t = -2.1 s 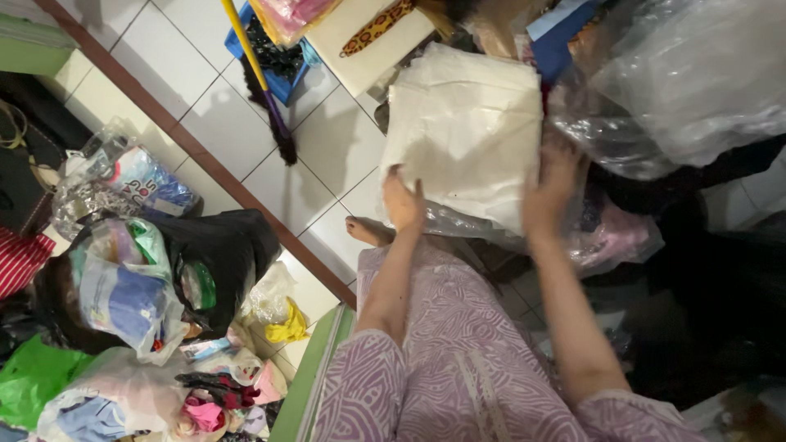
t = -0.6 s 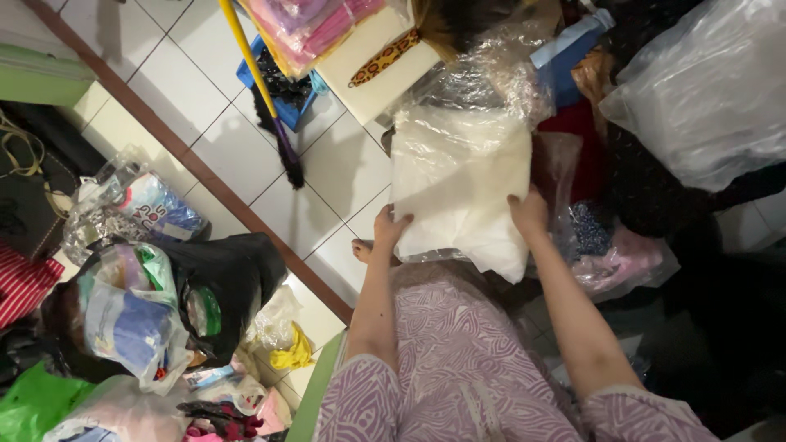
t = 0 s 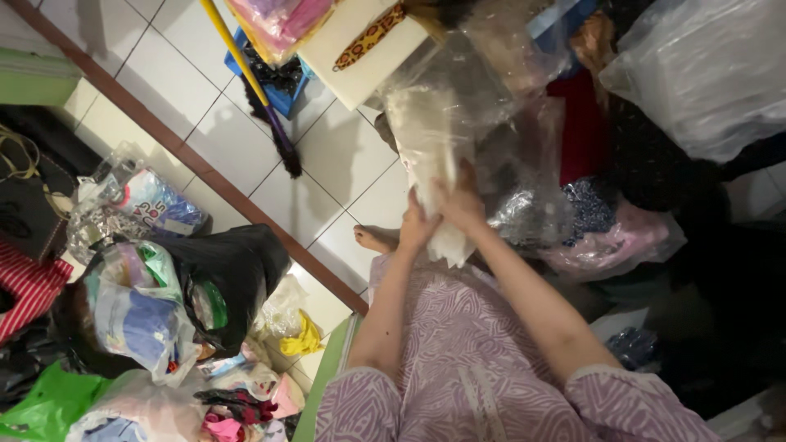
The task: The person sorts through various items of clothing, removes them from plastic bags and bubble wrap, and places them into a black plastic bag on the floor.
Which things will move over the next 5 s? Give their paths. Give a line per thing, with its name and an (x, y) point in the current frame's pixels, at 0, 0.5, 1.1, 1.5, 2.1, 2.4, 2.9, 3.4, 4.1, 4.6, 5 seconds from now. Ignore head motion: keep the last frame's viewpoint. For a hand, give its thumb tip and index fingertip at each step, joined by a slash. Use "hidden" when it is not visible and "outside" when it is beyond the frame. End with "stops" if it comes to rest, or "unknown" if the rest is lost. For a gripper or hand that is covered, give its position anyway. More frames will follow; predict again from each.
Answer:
folded stack of white sheets: (440, 174) (444, 175) (509, 213) (507, 210) (626, 242) (630, 261) (743, 217) (537, 104) (694, 106) (670, 110) (362, 200)
large clear plastic bag: (497, 172) (494, 177) (430, 177) (425, 181) (454, 186) (448, 184) (443, 187) (409, 186) (427, 206) (323, 212) (327, 267)
left hand: (435, 215)/(415, 191) (420, 194)/(435, 189) (408, 171)/(400, 157) (508, 241)/(469, 195) (537, 250)/(518, 209) (521, 244)/(516, 213) (515, 252)/(511, 235) (522, 232)/(520, 212) (417, 278)/(406, 269) (299, 294)/(201, 286) (316, 265)/(257, 248)
right hand: (433, 187)/(465, 159) (430, 194)/(468, 154) (524, 232)/(522, 219) (507, 223)/(507, 211) (612, 261)/(622, 252) (615, 285)/(632, 263) (707, 259)/(729, 219) (533, 126)/(515, 119) (643, 157)/(656, 111) (653, 160)/(676, 64) (395, 211)/(389, 151)

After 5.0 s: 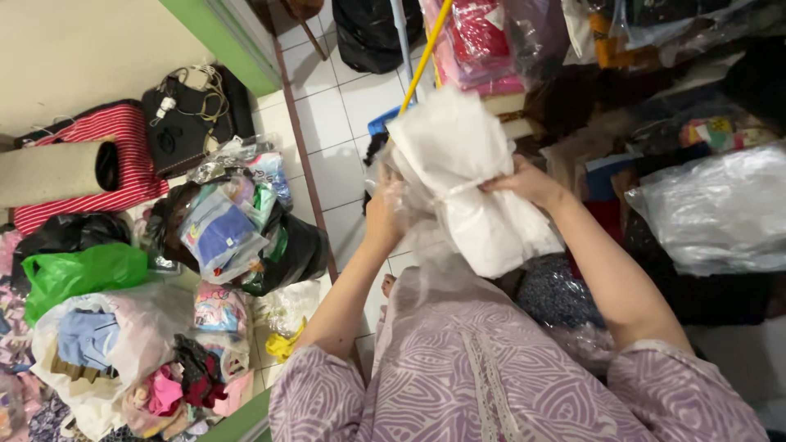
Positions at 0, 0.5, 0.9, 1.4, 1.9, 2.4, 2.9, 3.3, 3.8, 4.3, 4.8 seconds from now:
folded stack of white sheets: (464, 182) (463, 202) (450, 195) (494, 215) (595, 238) (611, 190) (572, 190) (555, 186) (549, 184) stops
large clear plastic bag: (411, 221) (375, 102) (394, 147) (498, 221) (615, 245) (638, 195) (601, 199) (578, 181) (571, 178) stops
pack of translucent plastic sleeves: (718, 211) (718, 211) (718, 211) (718, 211) (718, 211) (741, 204) (781, 292) (608, 301) (577, 308) (561, 255) (559, 266)
left hand: (413, 208)/(397, 171) (418, 201)/(457, 170) (440, 231)/(478, 192) (458, 251)/(494, 205) (523, 252)/(555, 195) (540, 238)/(592, 197) (550, 243)/(584, 201) (544, 245)/(586, 209) (540, 262)/(597, 243) (528, 266)/(575, 252) (530, 270)/(570, 256)
right hand: (486, 187)/(495, 161) (468, 202)/(462, 183) (450, 189)/(448, 182) (501, 214)/(497, 211) (670, 251)/(662, 246) (737, 211)/(754, 230) outside (642, 324)/(642, 313) (591, 288)/(581, 268) (583, 255)/(568, 250) (595, 293)/(576, 280)

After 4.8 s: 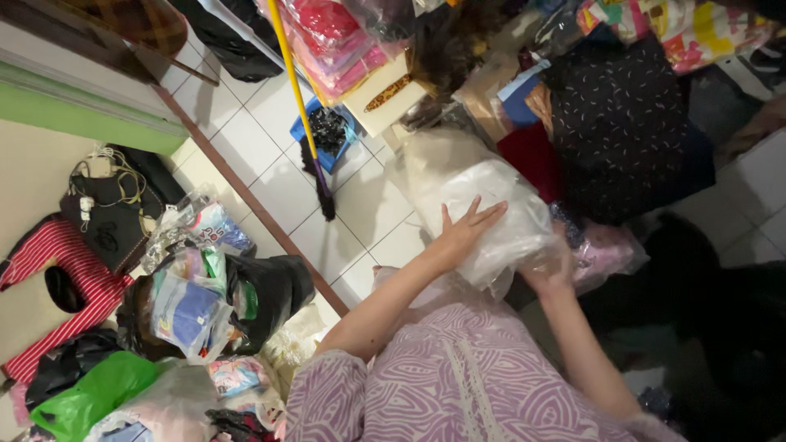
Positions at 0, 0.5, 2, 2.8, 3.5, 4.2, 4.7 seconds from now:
folded stack of white sheets: (440, 166) (440, 166) (450, 187) (408, 186) (276, 234) (170, 211) (149, 163)
large clear plastic bag: (442, 166) (442, 166) (454, 186) (423, 173) (327, 203) (260, 192) (248, 167)
pack of translucent plastic sleeves: (497, 223) (529, 223) hidden hidden hidden hidden hidden
left hand: (476, 235)/(506, 207) (462, 243)/(506, 213) (419, 196)/(432, 135) (368, 217)/(351, 164) (220, 235)/(196, 200) (144, 230)/(143, 200) (145, 198)/(123, 161)
right hand: (547, 228)/(527, 219) (547, 234)/(531, 228) (461, 210)/(459, 187) (472, 122)/(472, 116) (372, 150)/(364, 143) (257, 149)/(253, 144) (201, 100)/(197, 97)

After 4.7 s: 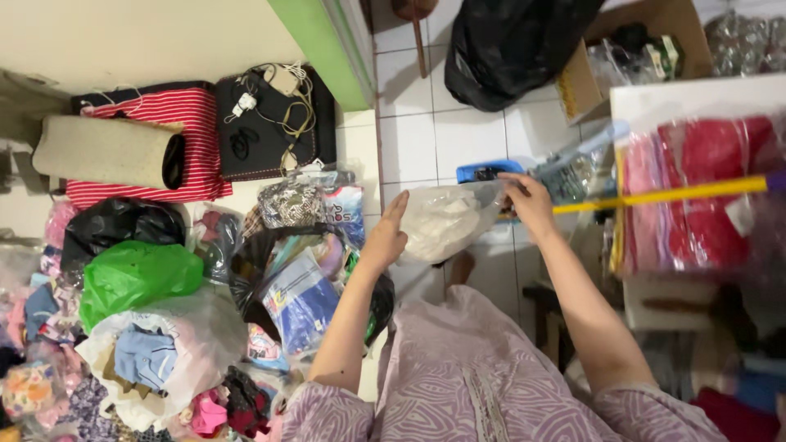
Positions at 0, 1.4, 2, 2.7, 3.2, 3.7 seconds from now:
folded stack of white sheets: (440, 225) outside (455, 21) hidden hidden hidden
large clear plastic bag: (447, 220) (398, 71) (392, 72) stops
left hand: (397, 237)/(404, 192) (382, 56)/(346, 56) (511, 96)/(526, 90) (601, 353)/(604, 357) (603, 369)/(612, 359) (647, 395)/(647, 384)
right hand: (507, 187)/(501, 177) (381, 42)/(383, 18) (502, 153)/(531, 143) (531, 441)/outside (573, 436)/outside outside

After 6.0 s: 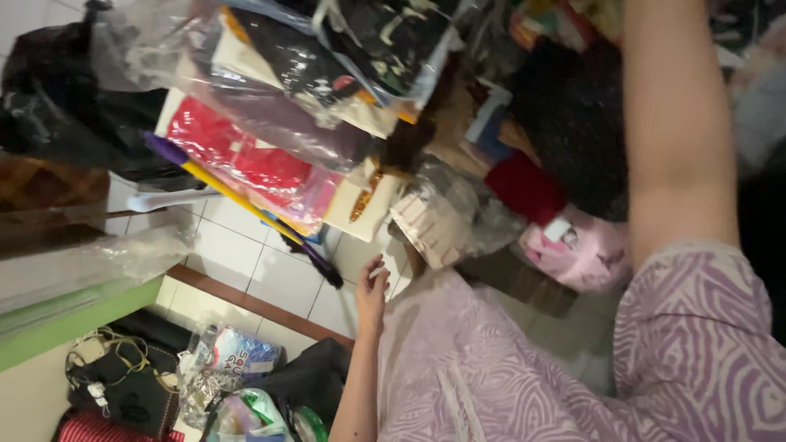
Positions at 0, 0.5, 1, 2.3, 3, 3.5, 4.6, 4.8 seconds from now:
black garment with white dashes: (571, 123) (571, 123) (571, 123) (507, 157) (378, 290) (371, 361) (374, 427) (372, 430)
left hand: (384, 273)/(380, 259) (433, 280)/(430, 264) (463, 300)/(458, 284) (471, 311)/(449, 275) (407, 403)/(395, 386) outside outside outside

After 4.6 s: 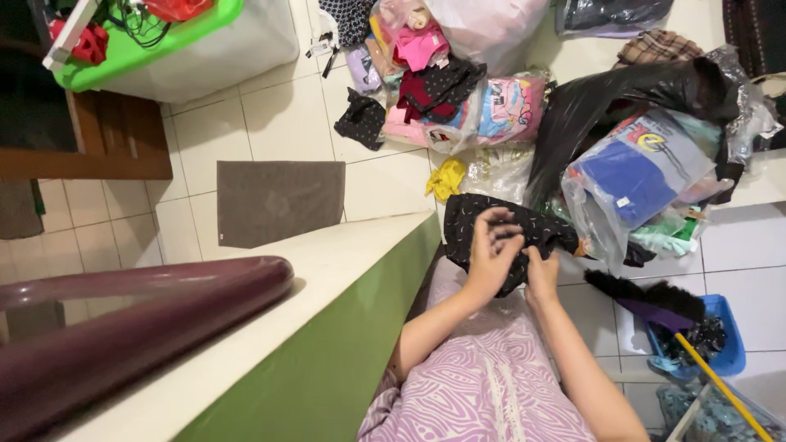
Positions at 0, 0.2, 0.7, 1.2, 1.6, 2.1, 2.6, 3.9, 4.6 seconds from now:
black garment with white dashes: (506, 239) (507, 235) (521, 239) (484, 239) (438, 193) (381, 117) (381, 117) hidden hidden
left hand: (519, 240)/(499, 210) (532, 249)/(512, 213) (545, 257)/(514, 204) (520, 251)/(505, 214) (510, 255)/(487, 229) (527, 251)/(507, 222) (671, 415)/(699, 392) outside outside
right hand: (527, 244)/(529, 236) (537, 245)/(535, 236) (558, 249)/(567, 234) (536, 254)/(538, 253) (489, 209)/(490, 205) (502, 202)/(493, 200) (594, 402)/(590, 394) outside outside

